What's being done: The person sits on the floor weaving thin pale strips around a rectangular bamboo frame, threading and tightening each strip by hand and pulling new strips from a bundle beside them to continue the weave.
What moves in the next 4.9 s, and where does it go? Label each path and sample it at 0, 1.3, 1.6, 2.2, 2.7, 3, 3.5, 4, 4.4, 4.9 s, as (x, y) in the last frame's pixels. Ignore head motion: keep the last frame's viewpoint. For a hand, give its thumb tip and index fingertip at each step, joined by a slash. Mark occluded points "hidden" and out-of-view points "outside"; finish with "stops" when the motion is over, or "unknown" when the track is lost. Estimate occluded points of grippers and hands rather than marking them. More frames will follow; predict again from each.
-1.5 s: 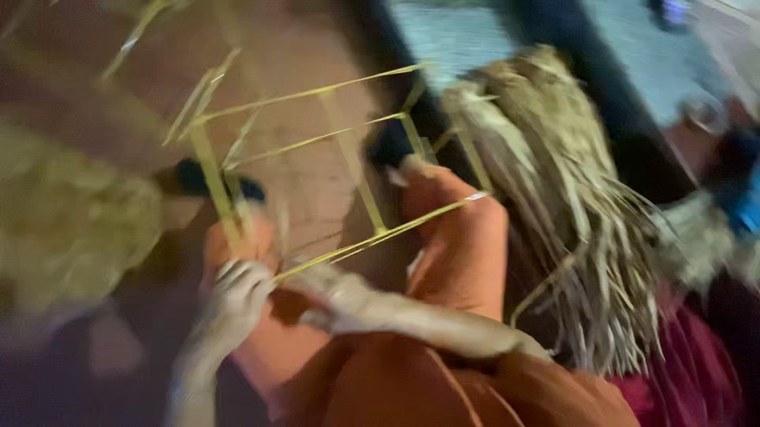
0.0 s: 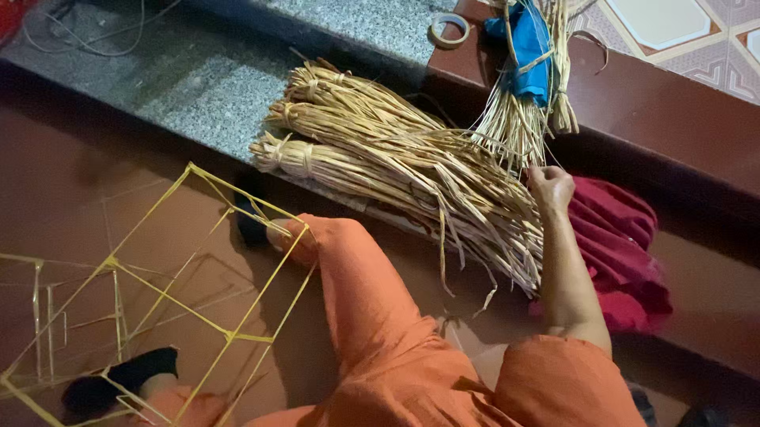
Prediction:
yellow rectangular wire frame: (166, 302) (160, 346) (160, 345) (150, 344) (156, 362) (151, 353) (151, 353) (151, 353) (151, 353) (133, 365)
thin pale strip: hidden hidden hidden (469, 218) (374, 302) (372, 304) outside outside outside outside
left hand: (178, 401)/(170, 395) (183, 414)/(168, 404) (180, 419)/(164, 406) (180, 424)/(161, 409) outside outside/(267, 422) outside outside outside outside
right hand: (529, 153)/(533, 159) (489, 168)/(495, 175) (485, 182)/(489, 182) (455, 253)/(452, 254) outside outside (251, 413)/(236, 407) outside outside outside

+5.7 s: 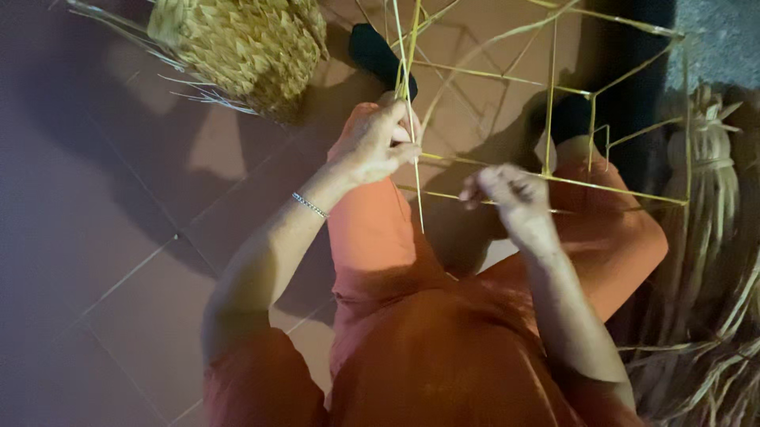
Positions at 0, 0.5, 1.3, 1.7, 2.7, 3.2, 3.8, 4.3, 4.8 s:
yellow rectangular wire frame: (549, 107) (561, 111) (564, 111) (564, 113) (563, 110) (556, 113) (562, 110) (563, 112) (571, 134)
thin pale strip: (406, 95) (436, 102) (431, 72) (454, 70) (473, 63) (452, 63) (527, 64) outside outside
flat straw binding strip: (469, 59) (487, 67) (415, 197) (407, 202) (587, 104) (426, 212) (567, 101) (439, 188) (439, 209)
left hand: (419, 149)/(415, 128) (429, 166)/(430, 160) (429, 172)/(436, 164) (432, 168)/(435, 173) (429, 178)/(434, 176) (423, 186)/(438, 161) (430, 183)/(437, 174) (431, 179)/(437, 177) (426, 185)/(445, 171)
right hand: (479, 173)/(471, 182) (416, 202)/(415, 196) (412, 215)/(416, 205) (389, 223)/(392, 231) (629, 127)/(569, 129) (421, 238)/(426, 236) (594, 117)/(553, 126) (440, 199)/(447, 203) (466, 211)/(460, 204)

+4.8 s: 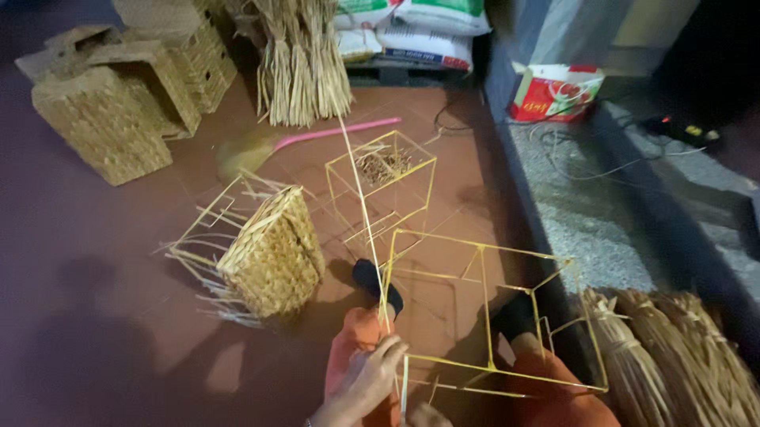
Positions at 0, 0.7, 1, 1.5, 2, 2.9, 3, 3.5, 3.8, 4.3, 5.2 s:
yellow rectangular wire frame: (489, 314) (492, 322) (493, 324) (440, 300) (443, 294) (442, 298) (443, 301) (470, 322) (481, 312) (481, 312) (470, 295)
thin pale strip: (366, 225) (356, 267) (354, 259) outside outside outside (390, 423) (331, 252) stops
thin pale strip: hidden hidden hidden hidden hidden outside outside outside outside (281, 237) (383, 233)
flat straw binding strip: (405, 380) (415, 365) (415, 372) (379, 368) (380, 366) (382, 365) (382, 366) (392, 369) (392, 369) (392, 369) (401, 375)
left hand: (393, 359)/(405, 344) (412, 359)/(427, 357) (408, 355)/(427, 356) (410, 350)/(422, 348) (411, 348)/(420, 345) (404, 346)/(412, 340) (402, 346)/(409, 339) (408, 379)/(410, 353) outside/(479, 407) (318, 302)/(321, 290) (378, 310)/(373, 306)
right hand: (426, 378)/(421, 373) (560, 358)/(556, 352) (574, 370)/(570, 366) outside outside outside outside outside outside (417, 397)/(416, 390) (419, 384)/(421, 405)

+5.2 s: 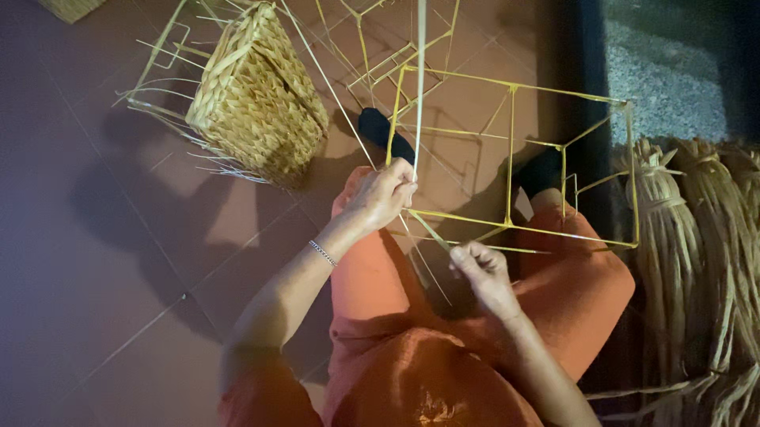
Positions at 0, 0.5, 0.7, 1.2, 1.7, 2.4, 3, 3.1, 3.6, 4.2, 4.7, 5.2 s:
thin pale strip: (420, 95) (407, 104) (405, 109) (394, 124) (374, 88) (371, 88) (423, 87) (414, 90) (446, 87) (427, 91) (407, 101) (427, 84)
flat straw binding strip: (433, 235) (507, 203) (522, 193) (475, 132) (467, 125) (422, 221) (428, 220) (447, 221) (465, 171) (436, 225) (500, 185) (434, 220)
left hand: (416, 182)/(410, 179) (420, 200)/(414, 192) (423, 210)/(417, 198) (423, 207)/(431, 200) (425, 207)/(420, 210) (430, 203)/(439, 189) (423, 202)/(434, 197) (419, 208)/(431, 199) (425, 209)/(428, 204) (427, 210)/(433, 199) (431, 208)/(438, 199) (423, 213)/(429, 215)
right hand: (455, 249)/(455, 265) (534, 197)/(513, 213) (539, 168)/(515, 183) (456, 207)/(446, 222) (420, 223)/(423, 216) (422, 227)/(410, 231) (432, 232)/(429, 229) (461, 225)/(456, 233) (529, 148)/(491, 159) (429, 238)/(434, 241) (504, 159)/(481, 166) (447, 230)/(438, 214)

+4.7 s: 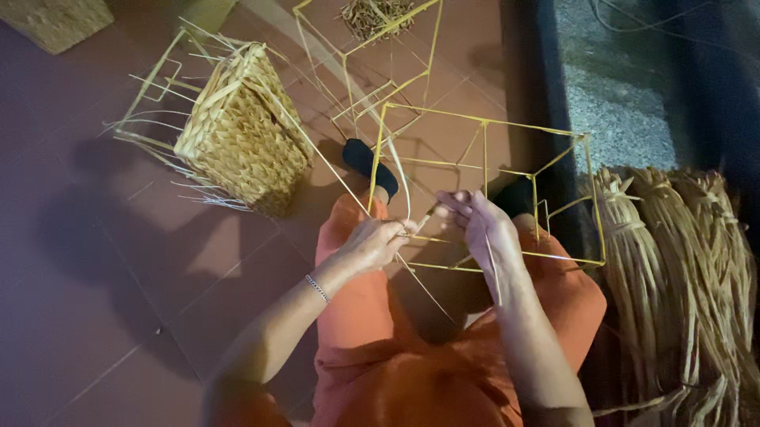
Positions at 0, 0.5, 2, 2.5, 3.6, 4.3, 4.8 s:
yellow rectangular wire frame: (484, 190) (485, 188) (479, 197) (485, 200) (520, 201) (501, 182) (498, 185)
thin pale strip: (332, 170) (332, 170) (394, 222) (393, 216) (404, 196) (344, 157) (349, 163)
thin pale strip: (386, 136) (405, 121) (359, 203) (363, 199) (392, 183) (330, 132) (330, 130)
flat straw binding strip: (475, 213) (416, 247) (455, 314) (463, 316) (499, 313) (468, 290) (470, 295)
left hand: (410, 236)/(417, 228) (403, 241)/(409, 243) (397, 248)/(405, 246) (404, 246)/(416, 241) (437, 241)/(453, 237) (419, 233)/(433, 224) (427, 242)/(434, 223)
right hand: (477, 190)/(456, 196) (426, 257)/(417, 242) outside outside outside unknown

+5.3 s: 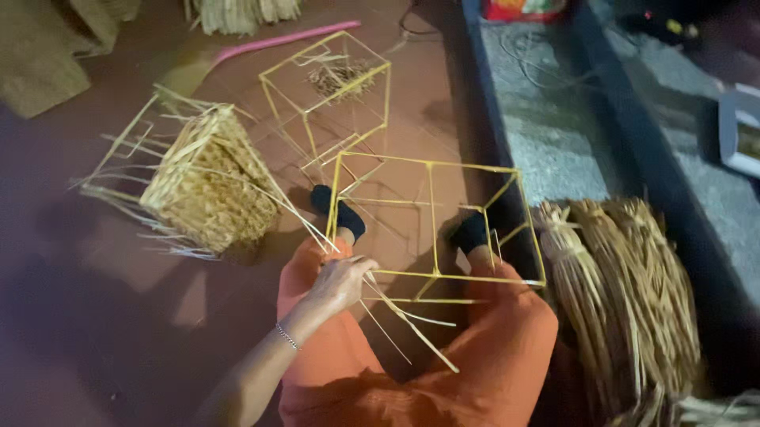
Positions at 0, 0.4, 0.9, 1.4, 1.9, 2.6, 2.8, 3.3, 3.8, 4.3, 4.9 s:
thin pale strip: (297, 217) (306, 245) (306, 251) (304, 223) stops
thin pale strip: (285, 196) (306, 238) (307, 244) (276, 190) stops
thin pale strip: hidden outside (633, 398) (346, 209) (354, 193) (308, 173) (358, 178) (351, 199) (365, 222) (359, 218) (344, 199)
flat straw binding strip: (413, 326) (418, 346) (408, 343) (384, 318) (361, 284) (376, 287) (378, 291) (396, 295) (408, 295) (405, 298) (440, 272)
left hand: (361, 272)/(378, 266) (354, 285)/(370, 280) (351, 286)/(365, 281) (352, 274)/(360, 257) (356, 261)/(351, 263) (328, 206)/(334, 200) (359, 232)/(364, 229) (362, 245)/(363, 246) (368, 258)/(365, 261) stops
right hand: (627, 391)/(619, 406) outside (478, 406)/(463, 410) (383, 355)/(388, 360) (377, 291)/(373, 284) (394, 297)/(392, 289) (396, 309)/(402, 305) (410, 307)/(414, 299) (433, 305)/(434, 301) (433, 311)/(436, 311) (446, 258)/(437, 277)

